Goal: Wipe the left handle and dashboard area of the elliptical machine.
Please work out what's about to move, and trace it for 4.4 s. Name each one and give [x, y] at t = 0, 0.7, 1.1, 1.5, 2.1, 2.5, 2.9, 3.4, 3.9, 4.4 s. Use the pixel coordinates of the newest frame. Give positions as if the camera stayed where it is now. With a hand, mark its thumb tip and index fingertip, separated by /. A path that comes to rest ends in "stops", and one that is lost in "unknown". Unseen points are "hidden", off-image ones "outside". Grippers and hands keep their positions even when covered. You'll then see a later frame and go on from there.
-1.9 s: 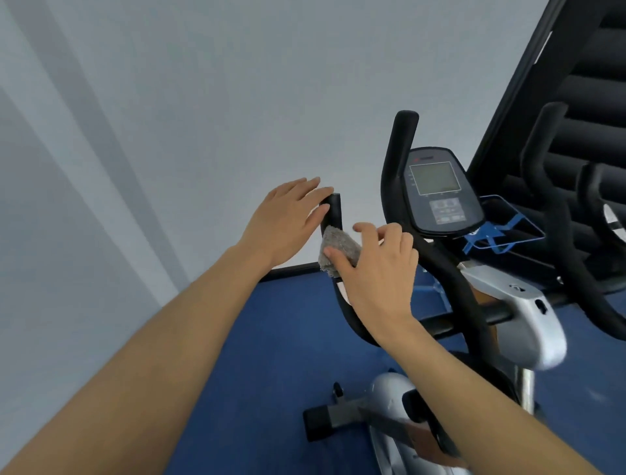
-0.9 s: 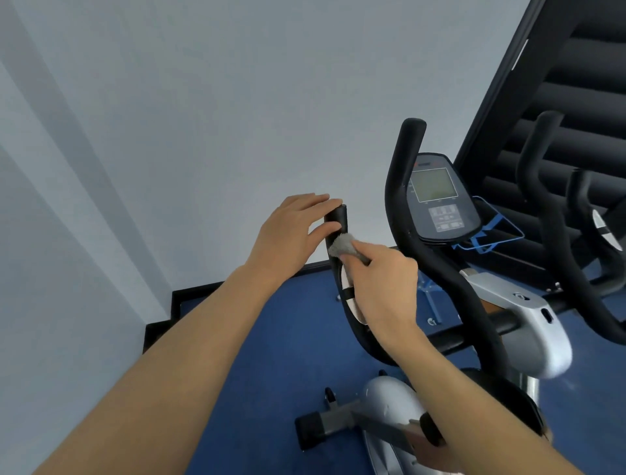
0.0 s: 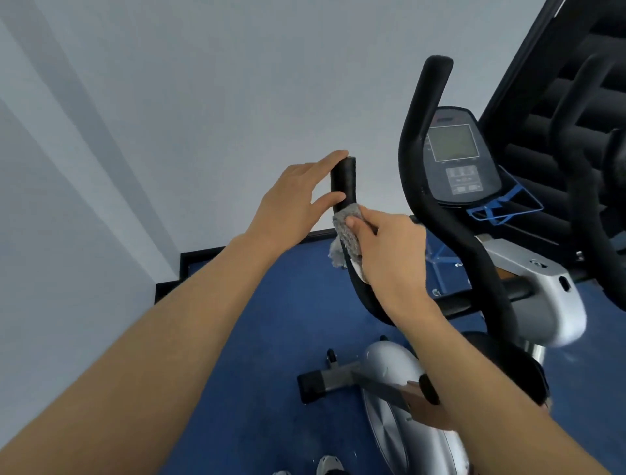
gray cleaning rag: [346, 233] [368, 264] [403, 252] [365, 281] [420, 293] [394, 309] [438, 297] [422, 315] [520, 283] [513, 305]
left hand: [339, 192]/[341, 149] [349, 199]/[342, 148] [348, 201]/[331, 145] [364, 221]/[336, 161] [368, 236]/[346, 186] [368, 238]/[347, 191] [380, 243]/[362, 195] [383, 241]/[370, 196] [391, 243]/[371, 197] [397, 229]/[361, 191]
right hand: [354, 212]/[347, 219] [363, 239]/[362, 237] [409, 223]/[402, 222] [366, 284]/[368, 268] [415, 285]/[410, 262] [403, 312]/[385, 295] [450, 299]/[438, 273] [426, 322]/[403, 295] [525, 275]/[521, 252] [515, 296]/[507, 278]

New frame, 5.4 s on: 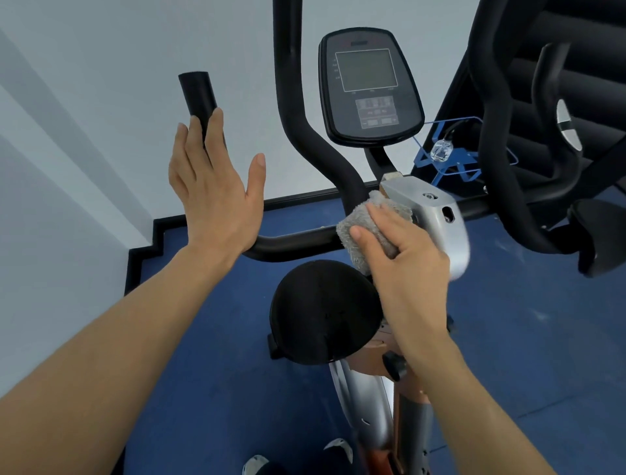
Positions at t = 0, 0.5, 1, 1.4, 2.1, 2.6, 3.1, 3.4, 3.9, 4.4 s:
gray cleaning rag: [368, 227] [409, 247] [388, 219] [400, 174] [352, 176] [314, 134] [310, 81] [289, 61] [281, 67] [294, 110]
left hand: [253, 152]/[211, 109] [258, 154]/[211, 108] [254, 141]/[207, 100] [248, 101]/[203, 53] [253, 106]/[215, 64] [237, 73]/[208, 32] [220, 48]/[203, 16] [222, 42]/[208, 21] stops
right hand: [356, 227]/[369, 200] [412, 236]/[415, 224] [386, 213]/[390, 220] [407, 154]/[405, 151] [351, 161]/[348, 163] [303, 145]/[299, 128] [304, 68]/[302, 50] [285, 45]/[292, 35] [276, 52]/[271, 51] [287, 125]/[277, 109]

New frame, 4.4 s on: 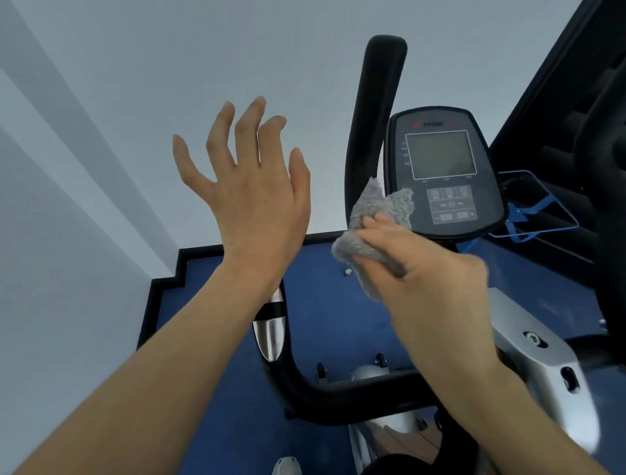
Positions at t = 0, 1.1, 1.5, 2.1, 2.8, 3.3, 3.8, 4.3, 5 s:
gray cleaning rag: [373, 235] [448, 224] [387, 52] [376, 131] outside outside outside outside outside
left hand: [284, 148]/[273, 122] [294, 194]/[275, 155] [293, 155]/[275, 126] [292, 153]/[271, 125] [338, 354]/[317, 289] [354, 375]/[312, 294] [356, 373]/[311, 294] [360, 379]/[313, 293] [355, 365]/[315, 290]
right hand: [360, 249]/[352, 234] [436, 211]/[454, 173] [387, 35]/[389, 12] [368, 130]/[379, 96] outside/[518, 427] outside outside outside/[416, 467] outside

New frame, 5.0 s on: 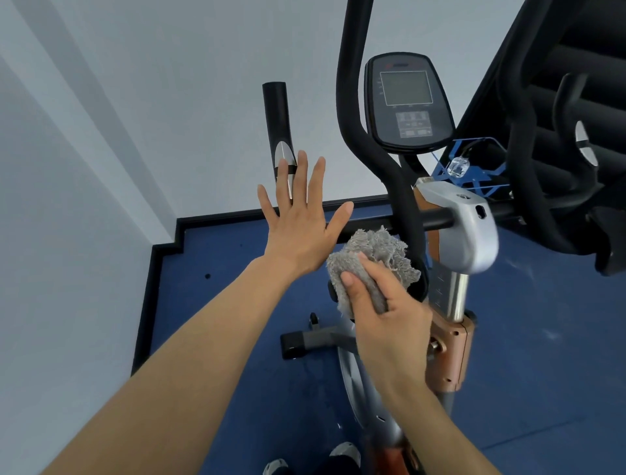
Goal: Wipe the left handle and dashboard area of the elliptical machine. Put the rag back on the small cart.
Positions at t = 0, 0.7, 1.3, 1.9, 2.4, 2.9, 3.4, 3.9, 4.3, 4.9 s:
gray cleaning rag: [370, 266] [438, 165] [464, 171] outside hidden hidden outside outside outside outside
left hand: [345, 200]/[318, 154] [335, 160]/[325, 114] [396, 151]/[392, 106] [562, 340]/[539, 258] outside outside outside outside outside outside/[614, 86]
right hand: [346, 280]/[353, 253] [448, 127]/[444, 139] [477, 145]/[478, 155] outside unknown

